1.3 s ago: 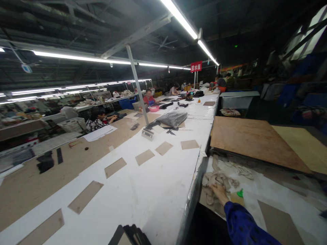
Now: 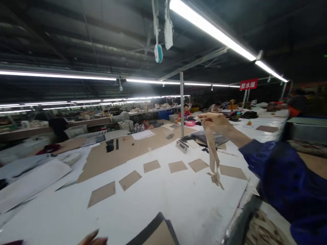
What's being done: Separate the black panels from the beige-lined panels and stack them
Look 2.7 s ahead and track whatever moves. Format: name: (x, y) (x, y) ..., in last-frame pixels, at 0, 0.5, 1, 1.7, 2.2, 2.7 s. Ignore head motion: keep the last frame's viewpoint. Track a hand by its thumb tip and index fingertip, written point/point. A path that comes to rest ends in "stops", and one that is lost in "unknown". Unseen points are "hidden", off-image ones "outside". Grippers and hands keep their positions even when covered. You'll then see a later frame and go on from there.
long beige fabric strip: (213, 151) (184, 159) (149, 169) (132, 178) (115, 180) (122, 191)

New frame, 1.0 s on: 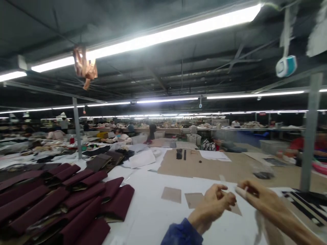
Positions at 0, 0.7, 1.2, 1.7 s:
long beige fabric strip: (261, 218) (230, 210) (217, 201) (214, 216)
left hand: (237, 195)/(231, 191) (226, 198)/(226, 210) (183, 175)/(186, 182) (172, 184)/(173, 188)

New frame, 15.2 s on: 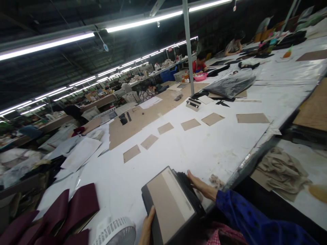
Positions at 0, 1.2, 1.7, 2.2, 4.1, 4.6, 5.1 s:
long beige fabric strip: (215, 182) hidden (198, 183) (182, 193) (131, 236) outside (153, 201)
left hand: (154, 206)/(161, 205) (151, 204)/(161, 206) (147, 228)/(146, 223) outside (127, 224)/(120, 241) (91, 238)/outside (172, 173)/(170, 184)
right hand: (187, 171)/(181, 176) (180, 180)/(179, 183) (187, 174)/(189, 175) (192, 177)/(192, 179) (176, 196)/(178, 179) (177, 196)/(181, 179) unknown

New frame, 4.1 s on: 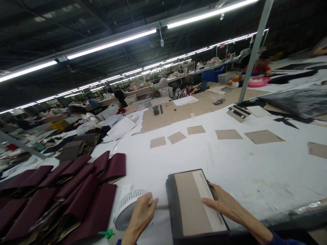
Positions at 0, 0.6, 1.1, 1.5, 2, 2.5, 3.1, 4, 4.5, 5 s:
long beige fabric strip: (162, 207) (152, 208) (187, 189) (209, 185) (215, 190) (226, 191) (231, 185) (221, 186) (231, 194) (229, 196)
left hand: (156, 196)/(149, 205) (135, 190)/(126, 204) (210, 173)/(205, 183) (219, 185)/(214, 188) (217, 195)/(222, 191) (221, 189)/(222, 193) (232, 198)/(230, 197) (227, 186)/(228, 190) (225, 191)/(230, 191) (221, 195)/(227, 196)

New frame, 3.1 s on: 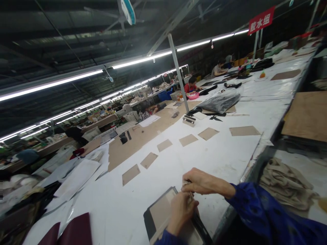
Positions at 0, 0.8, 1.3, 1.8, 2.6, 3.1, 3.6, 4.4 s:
long beige fabric strip: (188, 191) (185, 195) (193, 198) (193, 201) (195, 199) (196, 197) (192, 194) (179, 201)
left hand: (194, 202)/(194, 201) (189, 192)/(191, 195) (189, 199)/(192, 196) (188, 205)/(193, 202) (187, 201)/(194, 198) (189, 201)/(194, 203) (190, 200)/(194, 206) (173, 195)/(181, 205)
right hand: (183, 190)/(189, 192) (200, 202)/(197, 199) (194, 205)/(193, 202) (188, 203)/(188, 205) (188, 201)/(187, 201) (191, 207)/(196, 206) (189, 200)/(197, 205) (186, 190)/(184, 195)

